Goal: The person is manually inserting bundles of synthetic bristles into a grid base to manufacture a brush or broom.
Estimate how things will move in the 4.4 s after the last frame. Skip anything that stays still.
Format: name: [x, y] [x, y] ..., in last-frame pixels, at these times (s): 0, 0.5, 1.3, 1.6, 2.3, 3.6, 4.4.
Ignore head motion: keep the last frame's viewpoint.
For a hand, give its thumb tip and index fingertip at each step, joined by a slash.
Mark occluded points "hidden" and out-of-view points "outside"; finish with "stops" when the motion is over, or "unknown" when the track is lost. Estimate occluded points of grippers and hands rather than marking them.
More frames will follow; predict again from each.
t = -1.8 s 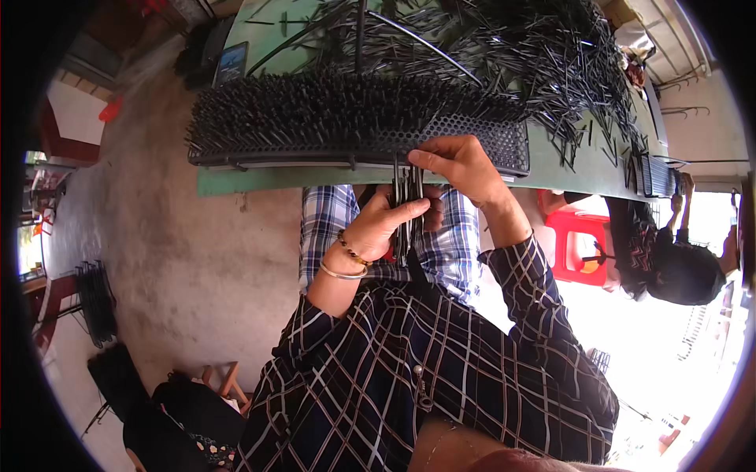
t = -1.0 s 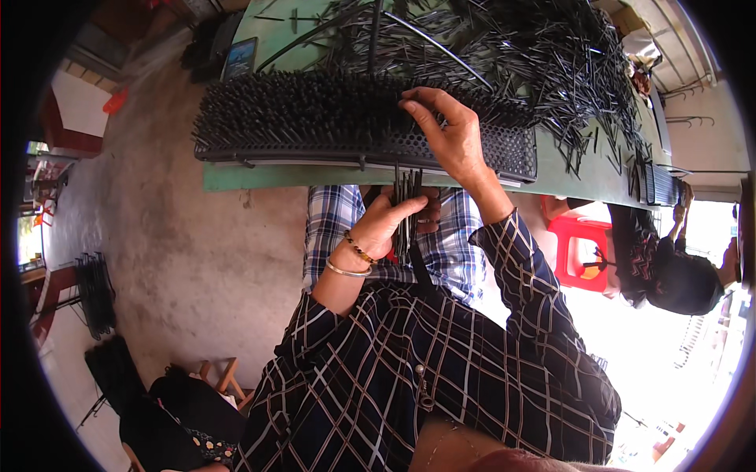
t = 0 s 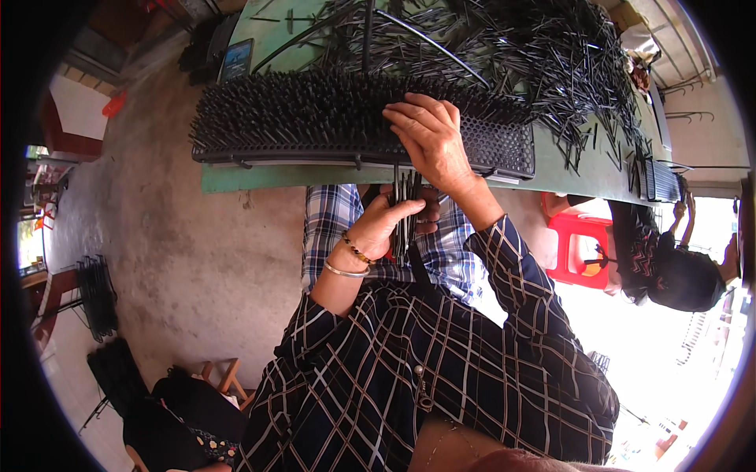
bundle of black bristles: [404, 215] [404, 209] [406, 215] [407, 215] [406, 212] [398, 218] [381, 211]
left hand: [420, 201]/[435, 195] [421, 192]/[434, 186] [418, 207]/[435, 193] [421, 210]/[437, 197] [424, 211]/[436, 203] [416, 205]/[426, 197] [399, 183]/[404, 185]
right hand: [399, 128]/[390, 109] [422, 161]/[422, 163] [433, 109]/[439, 96] [433, 116]/[437, 101] [422, 127]/[421, 112] [410, 104]/[410, 94] [418, 129]/[415, 125]

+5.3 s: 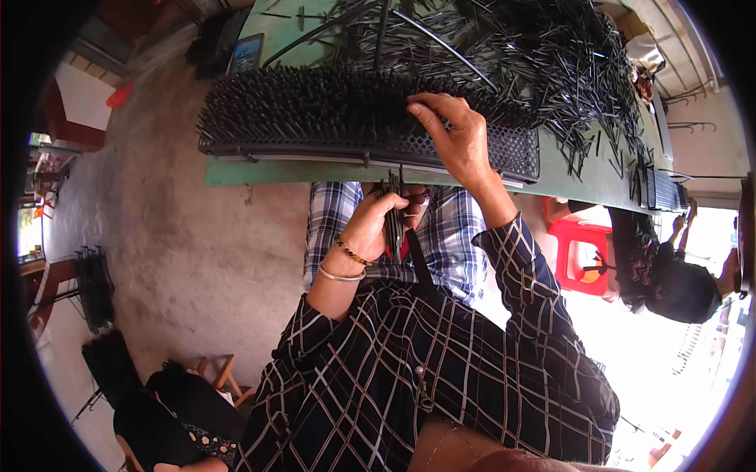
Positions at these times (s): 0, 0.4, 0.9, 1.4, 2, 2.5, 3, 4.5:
left hand: [404, 199]/[422, 191] [403, 200]/[422, 192] [410, 201]/[428, 193] [413, 199]/[433, 189] [411, 203]/[431, 192] [412, 187]/[428, 188] [402, 182]/[416, 181] [408, 208]/[422, 190]
right hand: [415, 111]/[414, 100] [417, 113]/[415, 101] [407, 125]/[406, 107] [427, 127]/[421, 107] [412, 162]/[417, 159] [417, 145]/[420, 148] [418, 132]/[420, 130] [386, 126]/[388, 112]

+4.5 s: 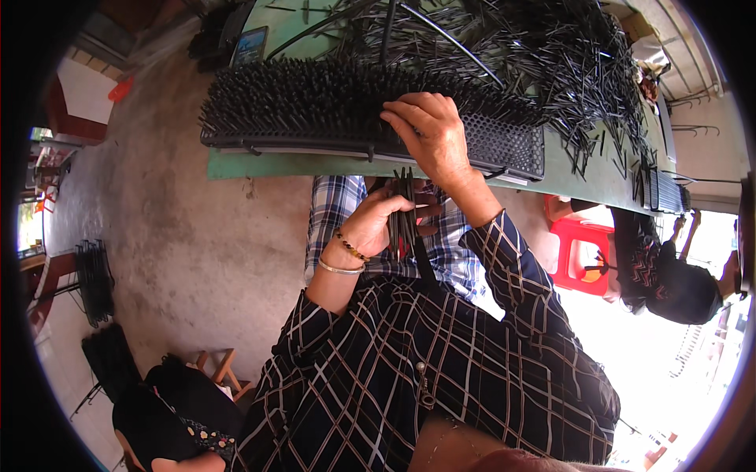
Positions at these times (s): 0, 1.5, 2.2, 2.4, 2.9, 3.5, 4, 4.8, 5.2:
left hand: [412, 203]/[426, 185] [416, 180]/[432, 175] [418, 184]/[435, 180] [418, 185]/[435, 181] [419, 187]/[435, 182] [419, 189]/[437, 183] stops
right hand: [390, 120]/[393, 106] [453, 129]/[448, 124] [456, 109]/[458, 96] [455, 110]/[458, 98] [444, 123]/[446, 109] [449, 123]/[451, 110] [449, 127]/[450, 115] [437, 129]/[442, 110] [446, 125]/[455, 101]

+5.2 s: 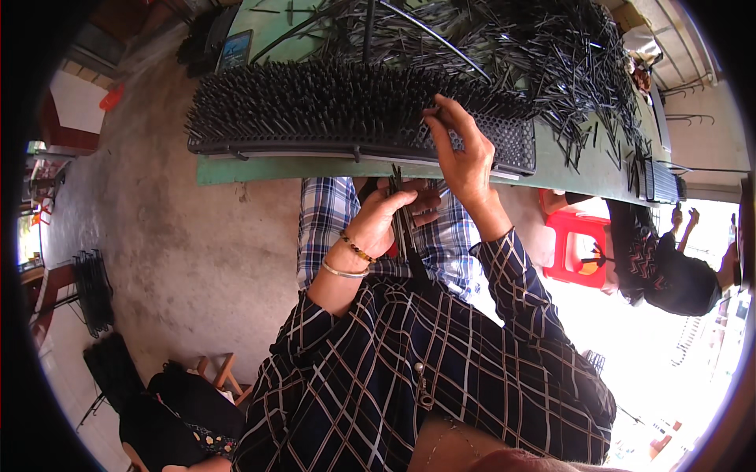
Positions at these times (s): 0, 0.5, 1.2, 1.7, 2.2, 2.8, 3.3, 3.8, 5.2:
bundle of black bristles: [402, 216] [402, 215] [396, 214] [390, 212] [389, 208] [385, 210] [386, 213] [388, 213] [394, 213]
left hand: [413, 190]/[429, 181] [414, 197]/[430, 186] [407, 195]/[426, 187] [408, 191]/[423, 183] [403, 179]/[423, 171] [402, 184]/[423, 180] [402, 184]/[421, 182] [403, 185]/[423, 185] [410, 186]/[429, 186]
right hand: [434, 123]/[442, 97] [427, 105]/[443, 80] [407, 117]/[414, 97] [399, 122]/[402, 105] [408, 127]/[413, 114] [436, 93]/[436, 88] [417, 94]/[421, 83] [419, 96]/[420, 86] [423, 123]/[421, 107]

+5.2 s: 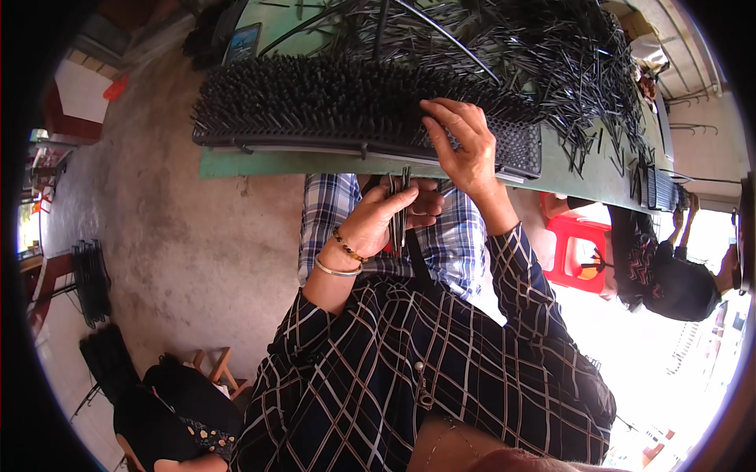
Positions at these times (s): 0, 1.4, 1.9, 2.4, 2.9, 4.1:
bundle of black bristles: [398, 212] [419, 214] [421, 212] [424, 217] [450, 215] hidden
left hand: [415, 186]/[434, 186] [431, 201]/[453, 185] [437, 199]/[458, 185] [440, 202]/[461, 189] [467, 203]/[482, 192] [446, 204]/[455, 197]
right hand: [429, 122]/[428, 106] [446, 117]/[443, 107] [438, 125]/[435, 107] [460, 125]/[462, 106] [464, 183]/[455, 181] [510, 98]/[513, 92]

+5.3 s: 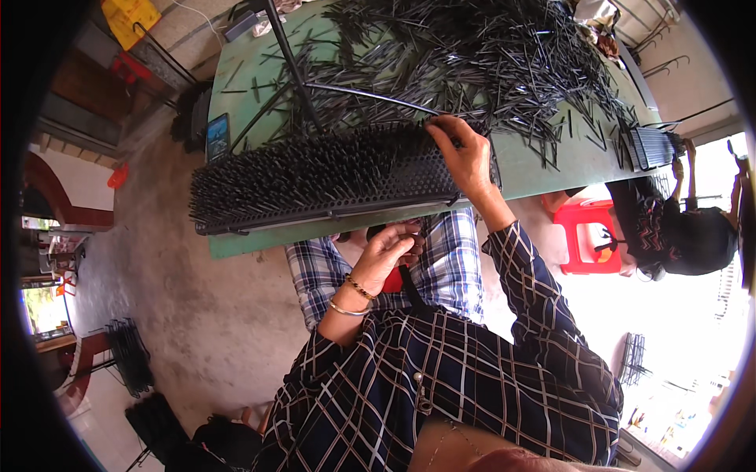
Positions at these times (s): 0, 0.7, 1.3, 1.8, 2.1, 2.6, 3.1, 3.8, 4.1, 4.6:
left hand: [409, 240]/[418, 232] [408, 239]/[416, 230] [409, 239]/[417, 231] [411, 235]/[419, 225] [416, 238]/[424, 229] [409, 238]/[417, 229] [399, 240]/[408, 231] [446, 71]/[441, 65] [467, 94]/[451, 43] [456, 76]/[439, 39]
right hand: [433, 131]/[437, 119] [431, 138]/[432, 124] [425, 144]/[421, 131] [431, 153]/[438, 143] [427, 153]/[433, 150] [427, 150]/[435, 148] [438, 137]/[445, 132] [519, 161]/[521, 157] [512, 171]/[514, 167] [510, 173]/[513, 168]

